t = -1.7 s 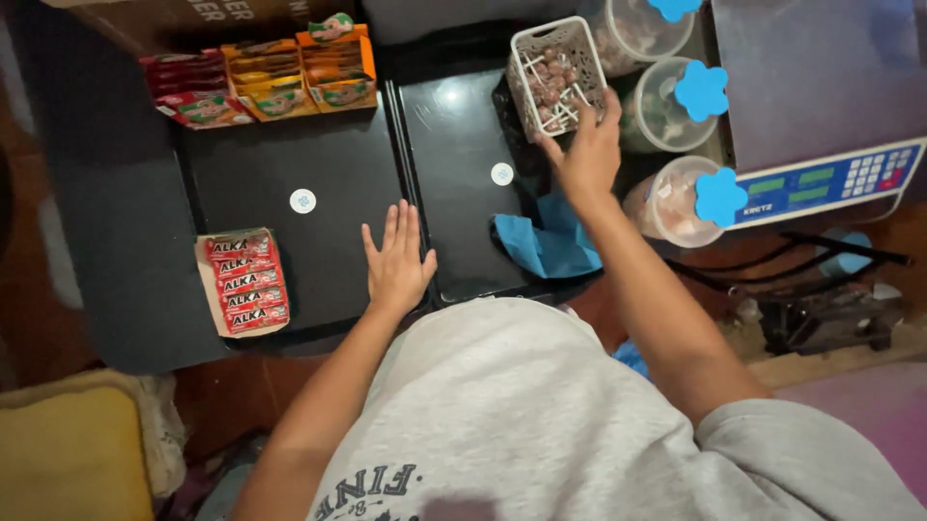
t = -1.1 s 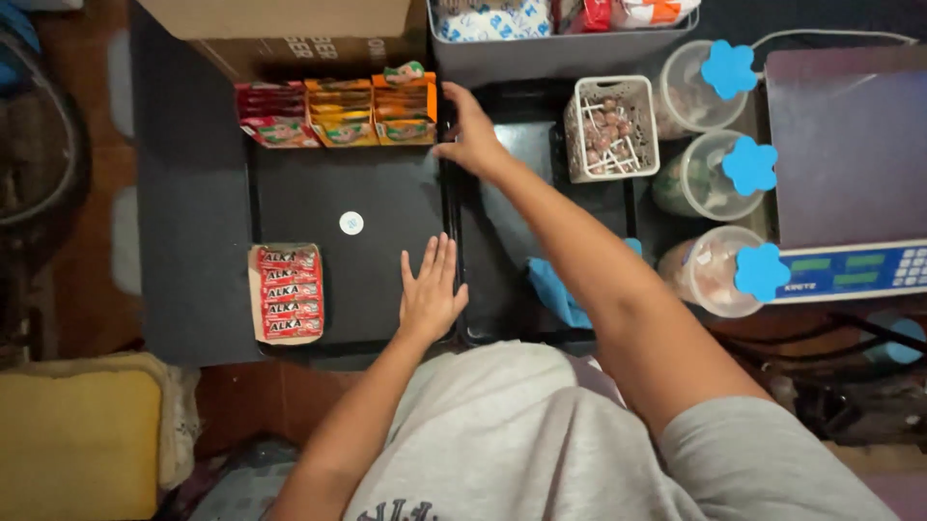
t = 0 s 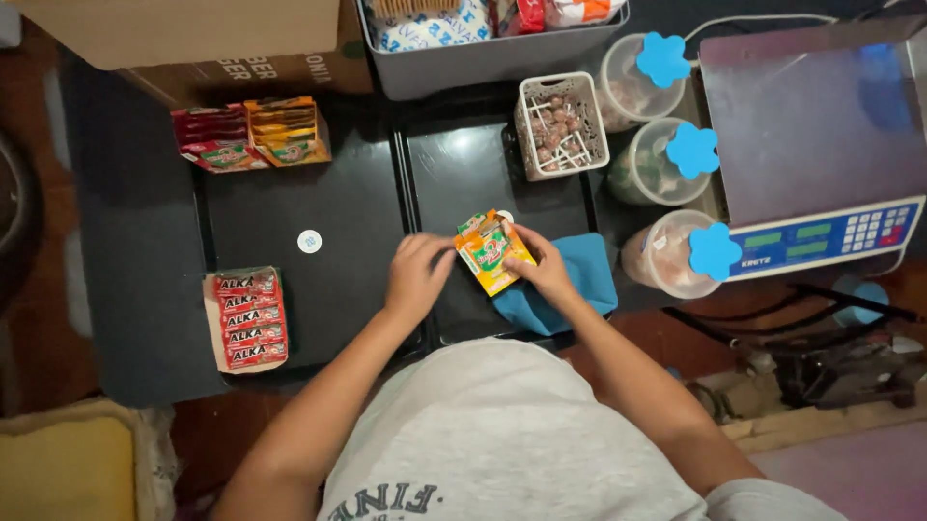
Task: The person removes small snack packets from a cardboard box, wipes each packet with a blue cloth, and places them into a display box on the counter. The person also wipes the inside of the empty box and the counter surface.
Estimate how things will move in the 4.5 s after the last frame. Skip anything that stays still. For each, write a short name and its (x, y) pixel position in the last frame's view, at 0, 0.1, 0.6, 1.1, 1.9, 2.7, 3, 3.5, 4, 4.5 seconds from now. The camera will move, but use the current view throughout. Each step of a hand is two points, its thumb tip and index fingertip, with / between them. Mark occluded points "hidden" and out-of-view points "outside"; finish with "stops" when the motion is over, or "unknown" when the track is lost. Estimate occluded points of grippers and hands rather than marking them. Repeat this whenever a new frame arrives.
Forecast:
orange cardboard display box: (494, 253) (501, 255) (502, 261) (511, 252) (511, 251) (515, 248) (512, 250) (510, 247) (513, 250) (504, 241)
yellow-orange snack packet: hidden hidden (477, 208) (486, 168) stops
left hand: (452, 253)/(457, 246) (493, 251)/(482, 232) (453, 193)/(459, 192) (517, 255)/(487, 214) (517, 263)/(490, 241) (519, 264)/(493, 225) (507, 242)/(485, 198) (495, 215)/(483, 194) (507, 243)/(494, 223) (476, 194)/(457, 148)
right hand: (502, 263)/(511, 226) (506, 265)/(515, 224) (507, 263)/(513, 232) (511, 254)/(519, 225) (510, 258)/(525, 227) (514, 260)/(527, 224) (513, 258)/(527, 224) stops

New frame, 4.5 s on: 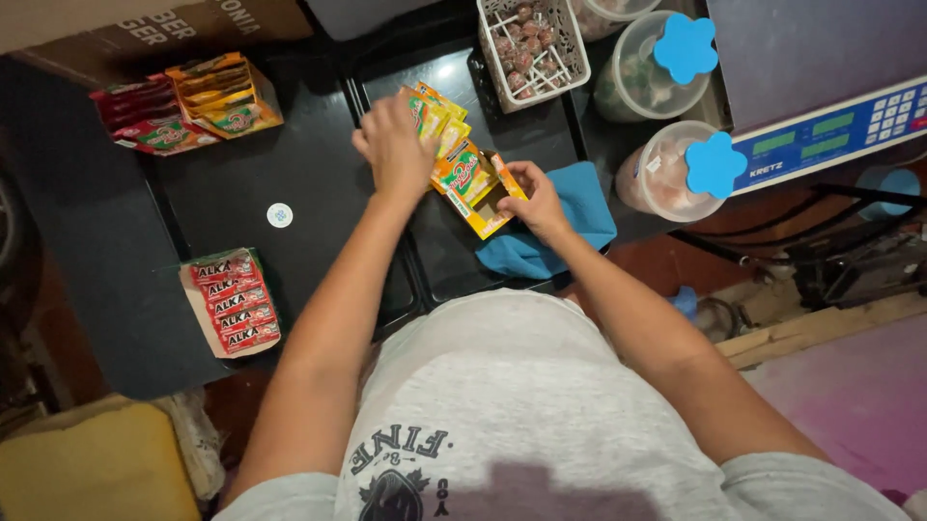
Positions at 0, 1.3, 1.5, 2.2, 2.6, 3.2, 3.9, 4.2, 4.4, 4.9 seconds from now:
orange cardboard display box: (478, 190) (486, 195) (484, 194) (452, 185) (436, 200) (478, 224) (465, 209) (423, 175) (469, 163) (477, 186)
blue cloth: (562, 220) (562, 220) (562, 220) (562, 214) (553, 191) (541, 224) (527, 221) (531, 193) (505, 189) (516, 221)
yellow-orange snack packet: hidden (440, 120) (413, 99) (390, 90) stops
left hand: (439, 141)/(406, 91) (419, 112)/(415, 105) (394, 102)/(388, 88) (436, 199)/(419, 150) (404, 172)/(405, 166) (459, 195)/(464, 170) (441, 191)/(441, 169) (361, 165)/(416, 159) (464, 187)/(437, 156) (484, 207)/(474, 181)
right hand: (497, 202)/(505, 171) (498, 200)/(506, 171) (498, 199)/(507, 171) (515, 288)/(503, 247) (535, 209)/(553, 182) (471, 253)/(476, 245) (482, 243)/(484, 234) (541, 176)/(531, 174) (484, 220)/(488, 194) (524, 162)/(505, 196)

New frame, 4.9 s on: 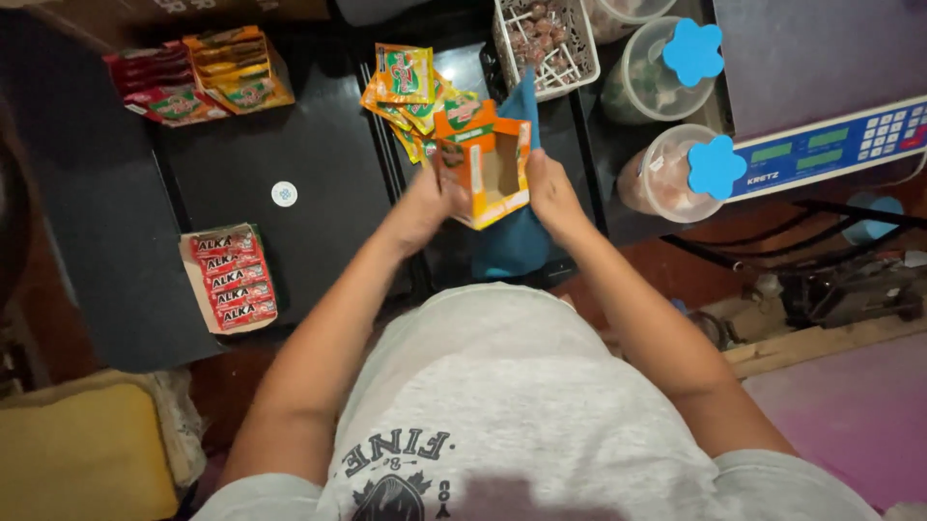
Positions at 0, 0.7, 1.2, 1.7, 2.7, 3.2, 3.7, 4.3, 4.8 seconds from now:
orange cardboard display box: (484, 168) (475, 163) (524, 176) (515, 187) (460, 160) stops
blue cloth: (517, 210) (540, 199) (551, 214) (534, 219) (516, 209) (526, 164) (593, 194) (571, 160) (549, 209)
yellow-orange snack packet: (404, 72) (404, 72) (404, 72) (454, 48) (426, 17) (500, 103) (573, 185) (554, 192) (558, 203)
left hand: (490, 189)/(481, 164) (507, 215)/(454, 130) (451, 192)/(452, 135) (437, 111)/(468, 71) (427, 26)/(413, 51) (528, 161)/(543, 139) (576, 186)/(572, 143) (561, 193)/(563, 193) (545, 216)/(571, 206)
right hand: (531, 149)/(509, 183) (554, 146)/(553, 162) (555, 182)/(572, 176) (546, 191)/(558, 185) (545, 182)/(537, 182) (518, 213)/(541, 134) (633, 178)/(630, 160) (594, 178)/(588, 137) (557, 181)/(542, 188)

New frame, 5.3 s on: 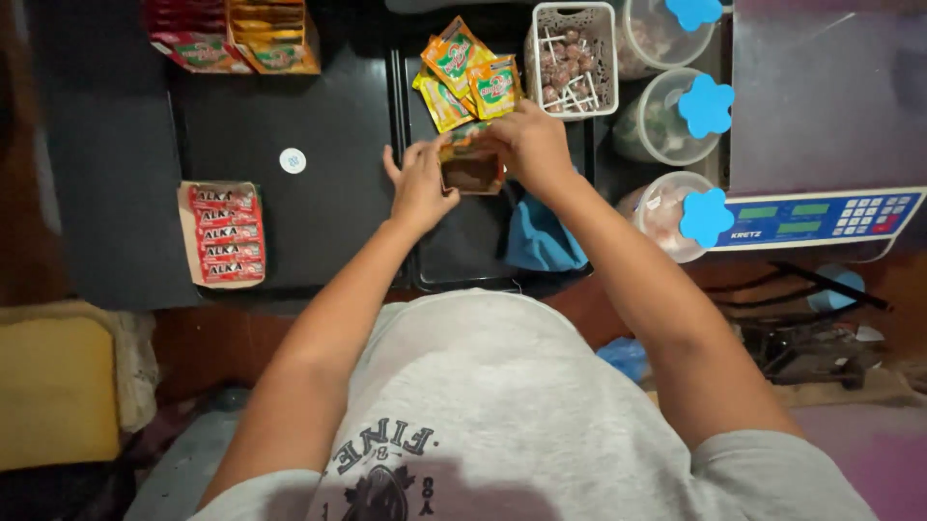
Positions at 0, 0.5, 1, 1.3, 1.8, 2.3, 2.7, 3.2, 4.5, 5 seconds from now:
blue cloth: (545, 237) (545, 237) (545, 237) (558, 210) (588, 189) (553, 174) (568, 174) (567, 191) (558, 195) (610, 190)
yellow-orange snack packet: (456, 55) (456, 55) (456, 55) (456, 55) (441, 67) (505, 195) (515, 192) (527, 190) (478, 155) hidden
yellow-orange snack packet: (494, 87) (494, 87) (494, 87) (494, 87) (494, 87) (494, 87) (494, 87) (494, 87) (494, 87) (491, 58)
left hand: (452, 192)/(444, 132) (440, 200)/(433, 126) (453, 203)/(443, 113) (426, 74)/(417, 70) (427, 69)/(424, 64) (531, 181)/(530, 154) (548, 184)/(576, 198) (528, 188)/(522, 177) (480, 88)/(471, 75) (479, 70)/(478, 62)
right hand: (482, 143)/(486, 142) (467, 157)/(475, 154) (466, 159)/(483, 102) (520, 224)/(543, 177) (605, 218)/(591, 184) (559, 193)/(557, 146) (563, 209)/(573, 149) (520, 218)/(553, 180) (508, 235)/(539, 184) (588, 216)/(609, 202)

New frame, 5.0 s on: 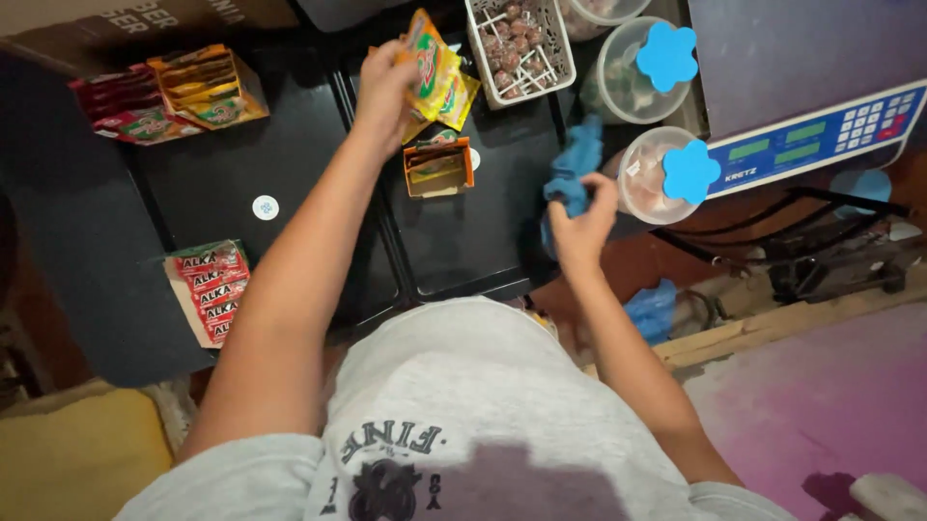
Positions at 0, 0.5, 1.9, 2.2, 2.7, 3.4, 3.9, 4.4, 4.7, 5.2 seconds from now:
blue cloth: (572, 179) (481, 186) (461, 218) (499, 178) (496, 216) (496, 216) (515, 186) (541, 191) (505, 164) (482, 151)
yellow-orange snack packet: (427, 64) (442, 189) (491, 216) (476, 204) (471, 193) (428, 164) hidden hidden hidden hidden
yellow-orange snack packet: hidden (416, 69) (416, 69) (416, 69) (416, 69) (416, 69) (416, 69) (401, 85) (436, 144) (439, 194)
left hand: (419, 78)/(416, 70) (438, 172)/(442, 176) (518, 235)/(524, 196) (480, 217)/(480, 198) (436, 202)/(462, 163) (418, 203)/(392, 125) (406, 99)/(435, 54) (390, 84)/(383, 80) (421, 157)/(429, 111) (431, 161)/(425, 134)
right hand: (563, 201)/(582, 182) (489, 203)/(511, 196) (521, 210)/(510, 176) (540, 157)/(538, 129) (478, 185)/(478, 168) (448, 165)/(459, 163) (489, 230)/(495, 189) (539, 192)/(555, 189) (511, 198)/(518, 175) (543, 168)/(533, 125)

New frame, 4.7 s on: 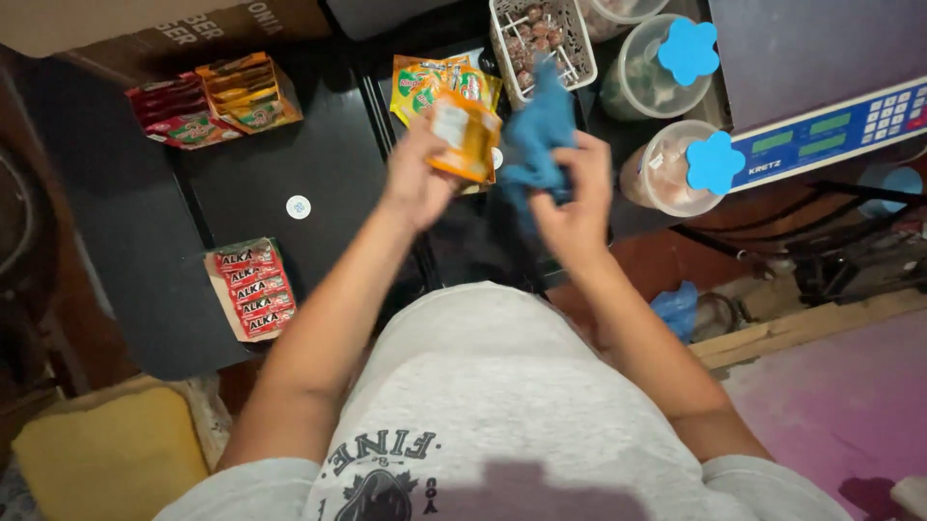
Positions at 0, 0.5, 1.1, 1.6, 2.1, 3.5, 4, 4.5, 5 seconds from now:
blue cloth: (537, 145) (514, 135) (516, 160) (555, 163) (555, 163) (531, 139) (552, 114) (541, 172) (545, 188)
yellow-orange snack packet: (465, 136) (469, 182) (509, 214) (461, 154) (468, 155) hidden hidden hidden hidden
yellow-orange snack packet: (478, 88) (478, 88) (478, 88) (478, 88) (478, 88) (479, 180) (521, 201) (477, 214) (456, 158)
left hand: (449, 150)/(456, 107) (460, 153)/(453, 128) (523, 191)/(518, 159) (451, 158)/(448, 124) (461, 131)/(458, 134) (465, 174)/(450, 138) (576, 257)/(553, 205) (471, 213)/(477, 232) (378, 184)/(389, 201)
right hand: (537, 186)/(544, 162) (570, 154)/(560, 113) (547, 169)/(552, 125) (525, 205)/(536, 170) (512, 214)/(535, 169) (556, 167)/(532, 179) (566, 152)/(582, 116) (520, 225)/(506, 175) (479, 154)/(463, 152)

